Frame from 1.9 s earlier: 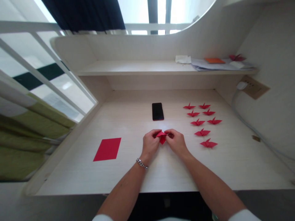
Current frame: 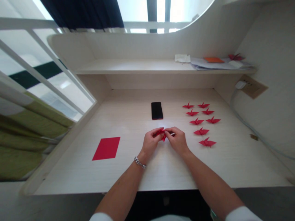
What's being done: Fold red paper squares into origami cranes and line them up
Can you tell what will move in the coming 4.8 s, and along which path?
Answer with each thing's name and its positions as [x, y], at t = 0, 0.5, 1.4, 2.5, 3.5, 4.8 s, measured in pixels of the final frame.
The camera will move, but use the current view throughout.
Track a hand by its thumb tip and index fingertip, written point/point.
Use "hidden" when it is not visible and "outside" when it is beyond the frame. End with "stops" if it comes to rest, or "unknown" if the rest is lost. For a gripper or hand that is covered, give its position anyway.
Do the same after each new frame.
left hand: [164, 134]/[164, 128] [165, 135]/[164, 129] [162, 132]/[159, 125] [164, 133]/[162, 129] [167, 137]/[166, 143] [162, 131]/[164, 128]
right hand: [166, 132]/[164, 131] [165, 133]/[163, 131] [161, 135]/[163, 138] [166, 132]/[165, 130] [166, 133]/[164, 132] [167, 133]/[168, 131]

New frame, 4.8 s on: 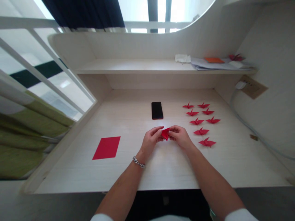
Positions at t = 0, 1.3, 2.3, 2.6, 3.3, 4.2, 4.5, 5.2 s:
left hand: [162, 131]/[164, 128] [163, 131]/[165, 131] [164, 132]/[165, 132] [165, 134]/[167, 133] [164, 133]/[166, 132] [165, 134]/[165, 134] stops
right hand: [167, 132]/[168, 131] [165, 134]/[164, 133] [165, 134]/[164, 132] [165, 135]/[166, 134] [166, 134]/[163, 132] [165, 135]/[161, 134] [165, 135]/[161, 134] [166, 134]/[164, 130]

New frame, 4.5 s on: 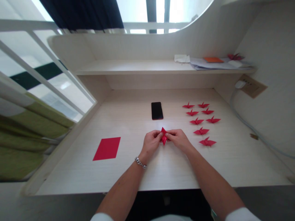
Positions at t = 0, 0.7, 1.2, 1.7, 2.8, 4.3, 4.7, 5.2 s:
partly folded red paper: [164, 136] [165, 137] [166, 140] [166, 141] [165, 142] [164, 133] stops

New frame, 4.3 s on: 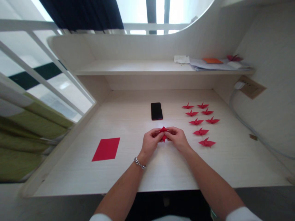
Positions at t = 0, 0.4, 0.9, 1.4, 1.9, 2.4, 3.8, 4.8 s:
left hand: [165, 134]/[164, 130] [164, 134]/[163, 130] [164, 133]/[162, 130] [164, 134]/[162, 128] [167, 136]/[163, 131] [167, 138]/[164, 131] [169, 140]/[168, 141] [163, 135]/[161, 133]

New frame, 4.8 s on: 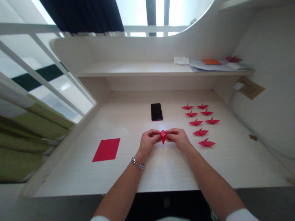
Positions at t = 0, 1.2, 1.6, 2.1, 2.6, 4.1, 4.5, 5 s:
left hand: [162, 135]/[161, 133] [167, 137]/[166, 138] [163, 134]/[163, 136] [162, 135]/[161, 137] [164, 136]/[163, 137] [162, 133]/[162, 131] stops

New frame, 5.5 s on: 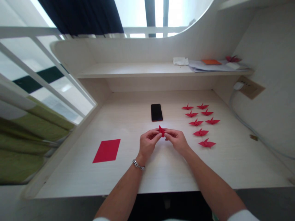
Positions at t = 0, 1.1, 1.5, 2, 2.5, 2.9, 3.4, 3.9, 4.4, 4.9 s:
partly folded red paper: [162, 131] [162, 132] [163, 134] [165, 137] [165, 138] [165, 139] [165, 140] [161, 136] [161, 140] [163, 135]
right hand: [165, 135]/[162, 133] [165, 134]/[164, 133] [164, 135]/[165, 132] [165, 134]/[165, 133] [165, 134]/[168, 131] [165, 134]/[169, 131] [166, 133]/[168, 129] [163, 135]/[164, 136] [162, 138]/[163, 139] [165, 133]/[165, 136]

